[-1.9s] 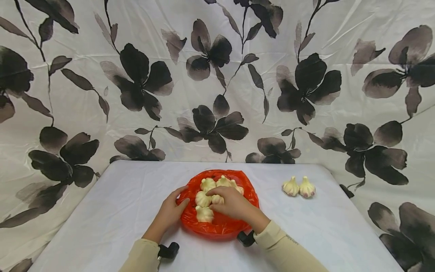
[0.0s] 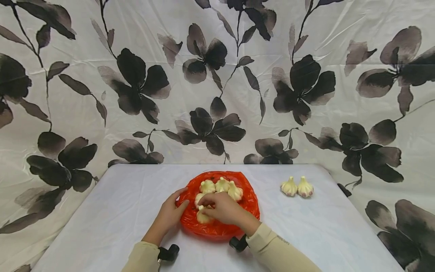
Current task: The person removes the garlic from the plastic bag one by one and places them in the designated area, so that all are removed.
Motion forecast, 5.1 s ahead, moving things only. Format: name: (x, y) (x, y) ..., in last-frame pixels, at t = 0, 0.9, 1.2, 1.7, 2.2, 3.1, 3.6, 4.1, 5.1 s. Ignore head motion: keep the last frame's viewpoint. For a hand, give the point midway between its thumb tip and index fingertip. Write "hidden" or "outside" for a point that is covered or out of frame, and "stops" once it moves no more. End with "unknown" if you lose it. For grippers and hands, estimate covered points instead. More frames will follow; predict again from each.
white garlic bulb: (204, 216) (213, 205) (219, 201) (232, 196) (245, 193) (266, 191) (275, 191) (286, 192) (301, 197)
right hand: (194, 208) (206, 195) (212, 191) (224, 186) (238, 182) (259, 180) (269, 180) (280, 181) (296, 185)

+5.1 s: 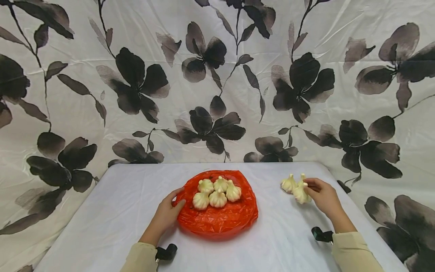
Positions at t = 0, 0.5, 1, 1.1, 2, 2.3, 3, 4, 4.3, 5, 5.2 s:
right hand: (296, 182) (298, 185) (297, 185) (296, 185) (294, 181) (292, 178) (279, 174) (258, 167) (252, 165) (238, 165) (234, 165)

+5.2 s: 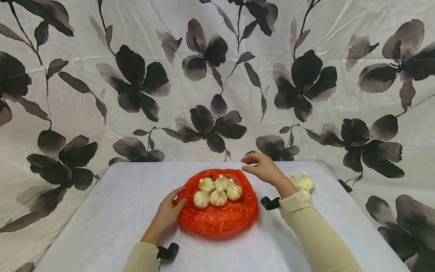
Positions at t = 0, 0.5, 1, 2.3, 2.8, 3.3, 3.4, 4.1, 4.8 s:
white garlic bulb: (234, 190) (234, 190) (234, 190) (234, 191) (233, 192) (233, 191) (233, 190) (230, 183) (240, 181)
right hand: (235, 164) (228, 168) (222, 170) (224, 181) (223, 182) (222, 180) (222, 180) (224, 176) (232, 171)

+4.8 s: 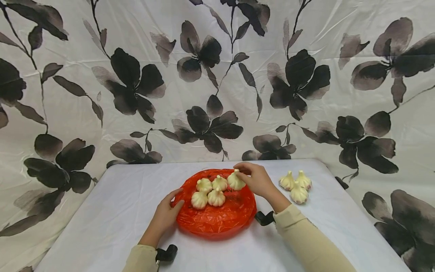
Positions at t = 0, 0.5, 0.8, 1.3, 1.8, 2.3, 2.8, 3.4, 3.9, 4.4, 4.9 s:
white garlic bulb: (237, 181) (246, 177) (252, 176) (264, 175) (277, 173) (291, 170) (304, 173) (313, 180) (318, 186) (318, 191) (317, 193)
right hand: (228, 170) (239, 166) (245, 164) (258, 164) (272, 161) (287, 158) (300, 160) (309, 167) (314, 174) (314, 180) (313, 183)

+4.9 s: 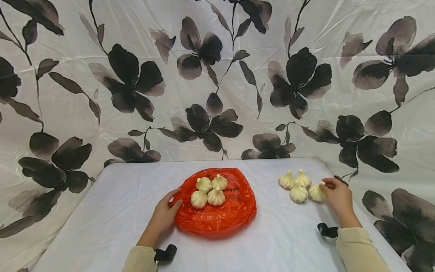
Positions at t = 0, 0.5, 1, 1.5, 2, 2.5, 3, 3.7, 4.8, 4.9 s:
right hand: (313, 182) (311, 183) (310, 181) (305, 176) (296, 170) (283, 168) (266, 164) (243, 161) (218, 172) (216, 174)

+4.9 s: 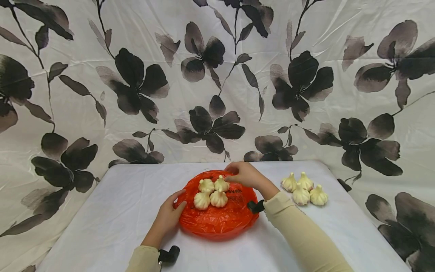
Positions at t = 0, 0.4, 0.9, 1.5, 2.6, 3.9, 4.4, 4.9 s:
white garlic bulb: (218, 198) (218, 198) (218, 198) (218, 199) (219, 204) (224, 187) (236, 181) (249, 178)
right hand: (218, 175) (215, 183) (215, 190) (211, 192) (210, 196) (218, 178) (229, 169) (243, 166)

